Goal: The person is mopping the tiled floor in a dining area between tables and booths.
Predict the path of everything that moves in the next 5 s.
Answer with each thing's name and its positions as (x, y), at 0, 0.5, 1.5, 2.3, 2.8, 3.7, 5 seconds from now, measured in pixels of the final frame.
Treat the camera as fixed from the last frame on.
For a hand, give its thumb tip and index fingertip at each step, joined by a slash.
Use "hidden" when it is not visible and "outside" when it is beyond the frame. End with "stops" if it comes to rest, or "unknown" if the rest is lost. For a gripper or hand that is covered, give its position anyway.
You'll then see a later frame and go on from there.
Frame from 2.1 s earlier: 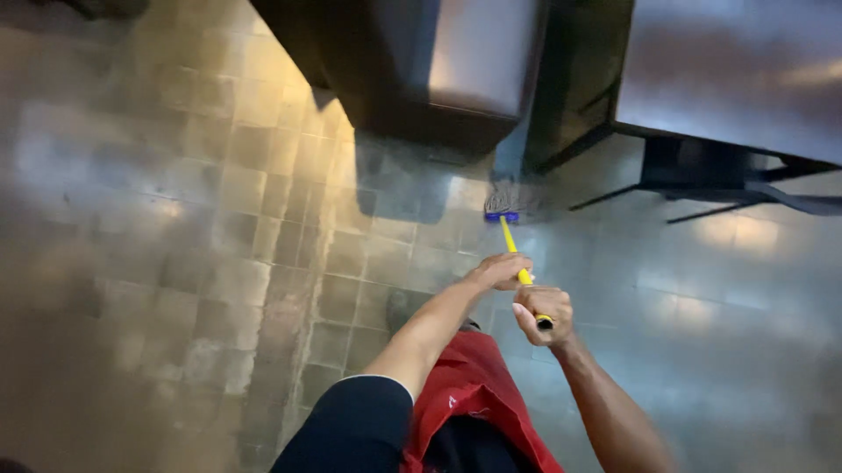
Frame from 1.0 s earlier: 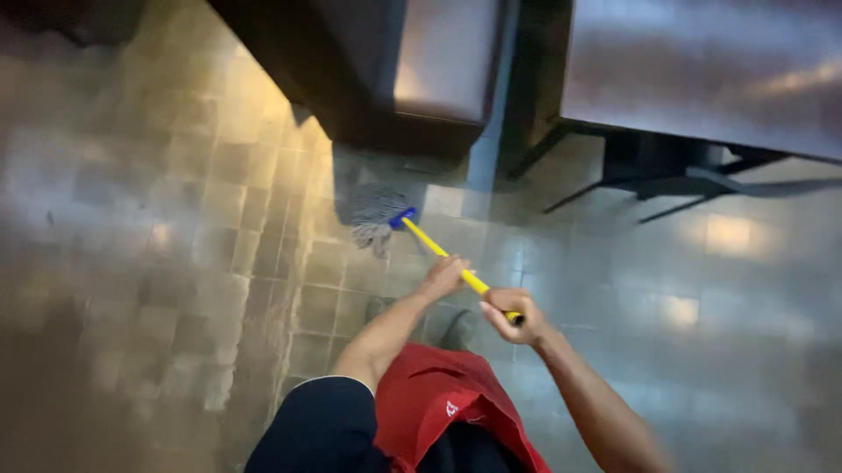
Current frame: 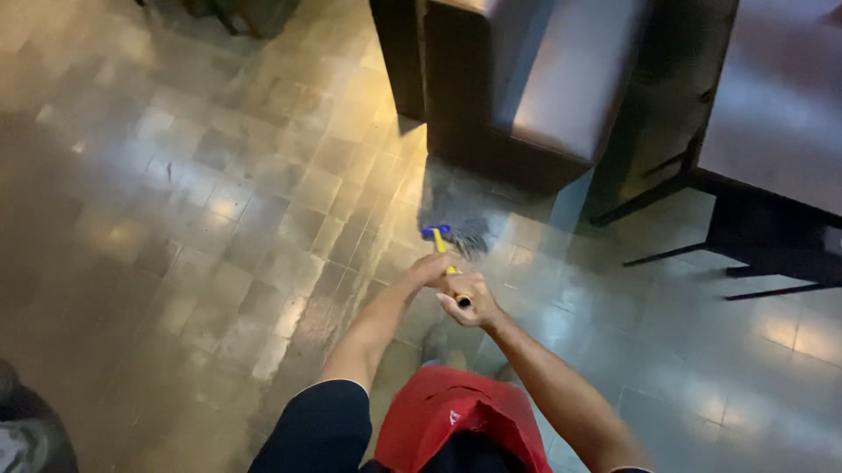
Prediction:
string mop with yellow handle: (442, 248) (489, 277) (491, 326) (516, 375) (612, 451) (384, 408) outside
left hand: (455, 285)/(463, 269) (511, 307)/(509, 306) (502, 358)/(497, 348) (542, 403)/(532, 399) outside/(595, 468) (415, 415)/(414, 405) outside/(377, 469)
right hand: (441, 293)/(455, 301) (550, 345)/(563, 356) (490, 398)/(508, 409) outside outside outside outside

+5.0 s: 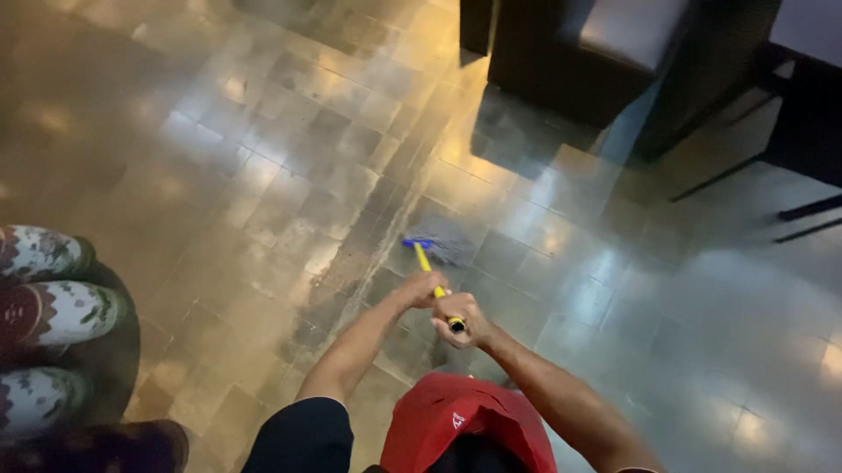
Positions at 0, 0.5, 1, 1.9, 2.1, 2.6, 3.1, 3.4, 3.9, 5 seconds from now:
string mop with yellow handle: (425, 264) (481, 298) (660, 410) (407, 349) (466, 376) outside (481, 456) (394, 432) outside outside
left hand: (443, 302)/(440, 294) (514, 330)/(502, 325) (634, 433)/(632, 426) (434, 355)/(434, 350) (490, 391)/(489, 384) outside (481, 467)/(482, 454) (422, 440)/(413, 433) outside outside
right hand: (434, 319)/(446, 323) (533, 376)/(553, 383) (634, 465)/outside (439, 433)/(460, 440) outside outside outside outside outside outside

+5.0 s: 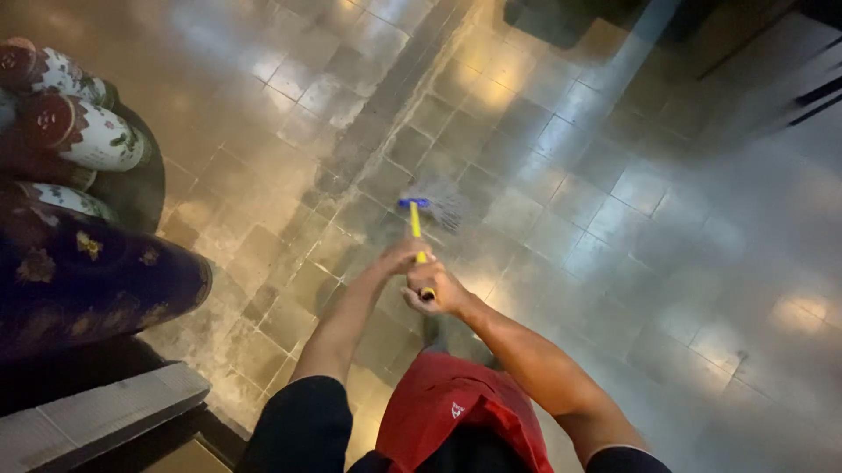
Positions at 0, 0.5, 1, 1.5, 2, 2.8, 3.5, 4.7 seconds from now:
string mop with yellow handle: (417, 230) (495, 277) (617, 378) (415, 309) (383, 309) (483, 396) outside (320, 375)
left hand: (432, 261)/(432, 260) (508, 307)/(508, 301) (612, 413)/(612, 401) (427, 333)/(426, 322) (410, 330)/(407, 315) (505, 395)/(494, 388) (278, 471)/(274, 464) (381, 367)/(376, 363)
right hand: (404, 292)/(422, 294) (539, 365)/(564, 371) (620, 433)/(642, 457) (388, 376)/(407, 384) (400, 405)/(420, 401) outside outside outside/(333, 463)

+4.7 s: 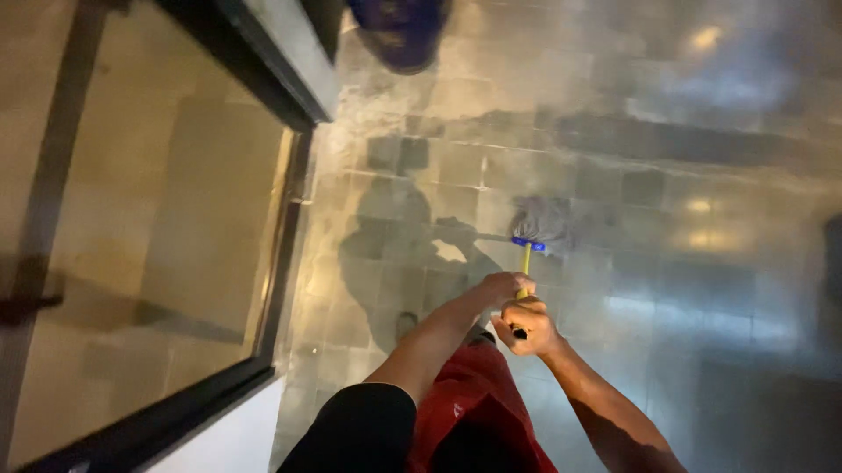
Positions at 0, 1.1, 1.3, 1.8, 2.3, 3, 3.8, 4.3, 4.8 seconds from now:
string mop with yellow handle: (526, 264) (432, 302) (512, 324) (516, 360) (319, 341) (504, 386) (409, 444) (320, 447) outside
left hand: (527, 305)/(525, 297) (467, 308)/(457, 299) (537, 343)/(538, 335) (506, 384)/(516, 371) (361, 344)/(359, 331) (529, 391)/(528, 383) (438, 439)/(439, 421) (365, 417)/(360, 408) outside
right hand: (493, 320)/(517, 332) (485, 396)/(503, 393) (557, 428)/(584, 436) (464, 417)/(485, 429) (311, 443)/(324, 436) outside outside outside outside

